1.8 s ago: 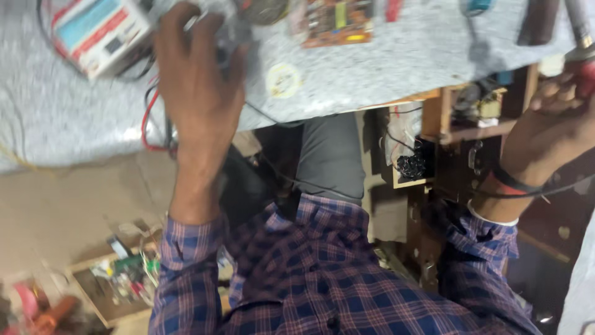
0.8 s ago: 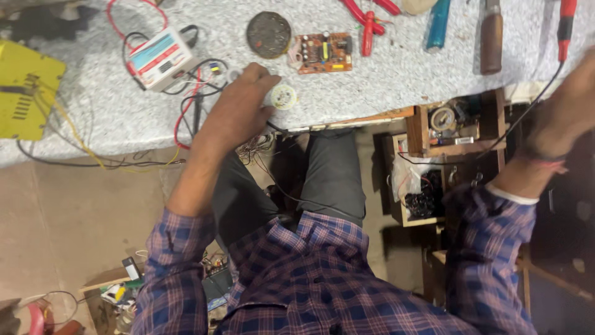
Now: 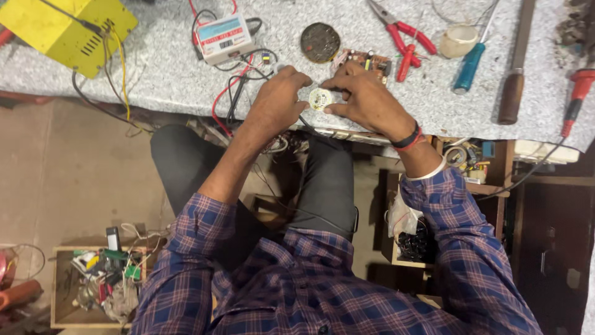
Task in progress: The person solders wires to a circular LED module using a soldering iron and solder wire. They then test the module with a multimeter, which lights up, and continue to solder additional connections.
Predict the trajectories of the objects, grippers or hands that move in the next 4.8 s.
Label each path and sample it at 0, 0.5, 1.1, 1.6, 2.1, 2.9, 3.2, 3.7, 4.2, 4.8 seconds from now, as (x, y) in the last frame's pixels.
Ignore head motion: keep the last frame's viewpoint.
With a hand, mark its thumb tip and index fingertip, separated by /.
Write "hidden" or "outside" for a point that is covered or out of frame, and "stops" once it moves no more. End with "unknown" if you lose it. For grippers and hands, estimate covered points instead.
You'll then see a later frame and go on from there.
round white LED module: (320, 99) (397, 51) (461, 1) (512, 34) (486, 72) (476, 99) (468, 104) (448, 64) (394, 94) (381, 80)
small red screwdriver: (407, 58) (407, 58) (407, 58) (407, 58) (407, 58) (407, 58) (407, 58) (407, 58) (454, 90) (390, 118)
left hand: (306, 105)/(307, 84) (369, 65)/(373, 47) (426, 35)/(420, 13) (489, 32)/(490, 22) (480, 56)/(475, 51) (467, 74)/(469, 71) (457, 82)/(458, 78) (424, 70)/(418, 62) (388, 93)/(390, 86) (383, 95)/(384, 75)
right hand: (326, 112)/(322, 83) (393, 72)/(388, 43) (448, 21)/outside (496, 72)/(528, 12) (469, 116)/(492, 56) (478, 129)/(490, 87) (492, 103)/(463, 123) (434, 98)/(456, 60) (469, 66)/(475, 69) (412, 91)/(406, 87)

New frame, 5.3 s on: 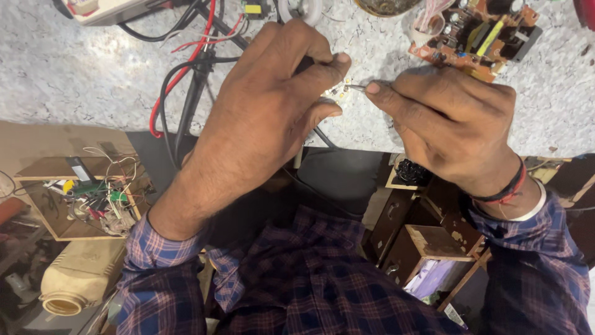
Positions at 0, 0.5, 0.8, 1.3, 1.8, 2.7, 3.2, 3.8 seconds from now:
round white LED module: (337, 90) (333, 69) (325, 85) (306, 104) (292, 108) (282, 129) (285, 142) (278, 156)
small red screwdriver: (361, 87) (359, 70) (348, 86) (336, 104) (320, 109) (310, 129) (311, 140) (309, 151)
left hand: (342, 118)/(350, 67) (337, 102)/(348, 43) (327, 112)/(338, 57) (292, 109)/(324, 70) (274, 115)/(305, 77) (264, 133)/(297, 98) (279, 157)/(303, 115) (277, 172)/(295, 129)
right hand: (392, 101)/(373, 93) (391, 87)/(367, 73) (381, 96)/(358, 84) (371, 111)/(345, 102) (355, 114)/(326, 104) (343, 136)/(313, 128) (346, 152)/(310, 141) (344, 165)/(308, 153)

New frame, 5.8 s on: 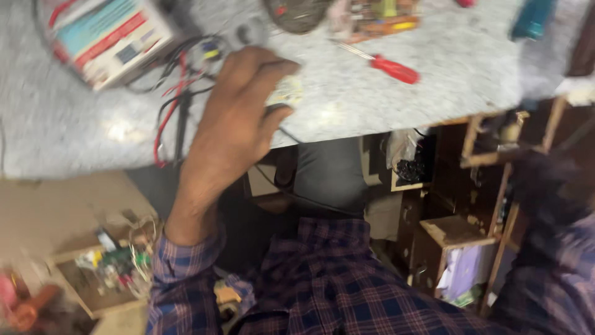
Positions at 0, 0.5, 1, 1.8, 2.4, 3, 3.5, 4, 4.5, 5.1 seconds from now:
round white LED module: (286, 91) (319, 97) (318, 65) (313, 33) (317, 36) (319, 33) (319, 33) (315, 42) (310, 46) (314, 52)
red-handled soldering iron: hidden hidden hidden (420, 78) (417, 85) (422, 91) (413, 76) (425, 89) (441, 77) (575, 69)
left hand: (293, 115)/(294, 67) (326, 114)/(327, 80) (334, 85)/(311, 51) (326, 55)/(303, 18) (327, 56)/(308, 20) (332, 53)/(312, 15) (328, 54)/(309, 17) (324, 64)/(305, 30) (320, 69)/(303, 29) (325, 74)/(309, 35)

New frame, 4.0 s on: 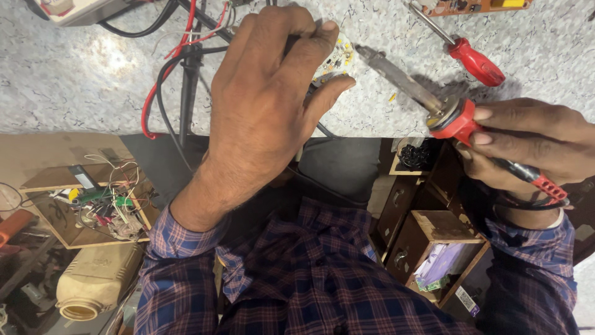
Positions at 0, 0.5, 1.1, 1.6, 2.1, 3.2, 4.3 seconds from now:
round white LED module: (337, 57) (328, 64) (337, 78) (335, 205) stops
red-handled soldering iron: (456, 121) (481, 119) outside outside hidden hidden hidden
black power cord with plug: (325, 131) (325, 131) (325, 131) (331, 173) (337, 221) (315, 167) (295, 189)
left hand: (343, 89)/(327, 42) (337, 96)/(324, 44) (341, 106)/(330, 55) (335, 181)/(340, 166) (350, 267)/(344, 265) (336, 210)/(330, 201) (349, 245)/(325, 255)
right hand: (461, 138)/(470, 128) (485, 147)/(515, 133) outside outside outside (352, 240)/(371, 220) (472, 316)/(480, 296)

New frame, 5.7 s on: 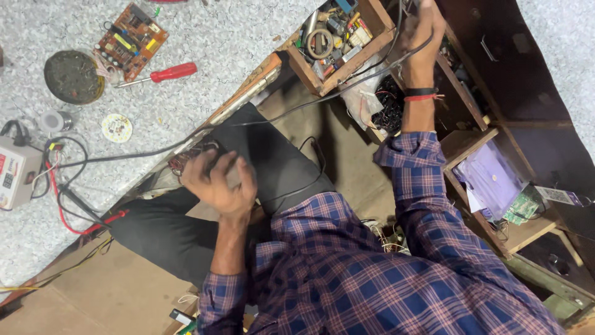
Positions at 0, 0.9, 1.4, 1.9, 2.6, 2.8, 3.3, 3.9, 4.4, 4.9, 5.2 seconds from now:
red test probe: (112, 219) (112, 219) (112, 219) (112, 219) (53, 249) outside (64, 156) (77, 144) (81, 143) (61, 143) (63, 141)
black test probe: (82, 206) (82, 206) (82, 206) (82, 206) (125, 174) (127, 106) (143, 107) (132, 115) (131, 115) (133, 120) (132, 122)
black power cord with plug: (232, 126) (229, 135) (58, 154) stops
left hand: (240, 156)/(231, 155) (231, 176)/(225, 173) (231, 193)/(224, 190) (124, 233)/(111, 234) (70, 242)/(48, 245) (16, 222)/outside (83, 150)/(60, 141) (100, 150)/(81, 130) (102, 150)/(85, 131) (83, 142)/(68, 129) (85, 140)/(70, 123)
right hand: outside/(411, 18) outside outside (154, 162)/(130, 150) (128, 177)/(131, 170) (121, 108)/(136, 103) (139, 106)/(138, 99) (131, 112)/(129, 108) (129, 114)/(133, 109) (130, 119)/(129, 114) (130, 121)/(129, 114)

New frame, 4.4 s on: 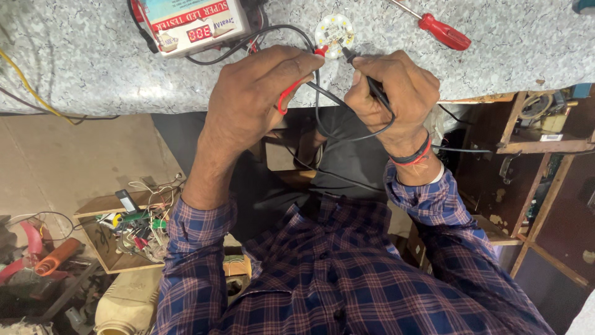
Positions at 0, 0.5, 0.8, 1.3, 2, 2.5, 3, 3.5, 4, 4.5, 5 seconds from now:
red test probe: (306, 69) (304, 62) (305, 61) (306, 61) (304, 63) (303, 63) (302, 63) (302, 62) (301, 61) (290, 62) (292, 65)
black test probe: (368, 77) (366, 84) (364, 85) (363, 85) (360, 87) (359, 87) (358, 88) (358, 87) (358, 86) (363, 87) (364, 88)
left hand: (304, 83)/(318, 59) (311, 71)/(317, 49) (314, 69)/(324, 44) (313, 71)/(318, 52) (311, 71)/(317, 52) (310, 72)/(314, 56) (310, 72)/(314, 56) (308, 71)/(312, 55) (307, 71)/(311, 53) (299, 69)/(301, 55) (302, 73)/(306, 57)
right hand: (357, 67)/(367, 68) (354, 73)/(360, 69) (351, 76)/(359, 69) (350, 76)/(357, 69) (347, 76)/(355, 73) (345, 76)/(353, 74) (345, 77)/(352, 73) (346, 77)/(352, 73) (347, 75)/(354, 72) (353, 75)/(362, 74) (352, 76)/(362, 75)

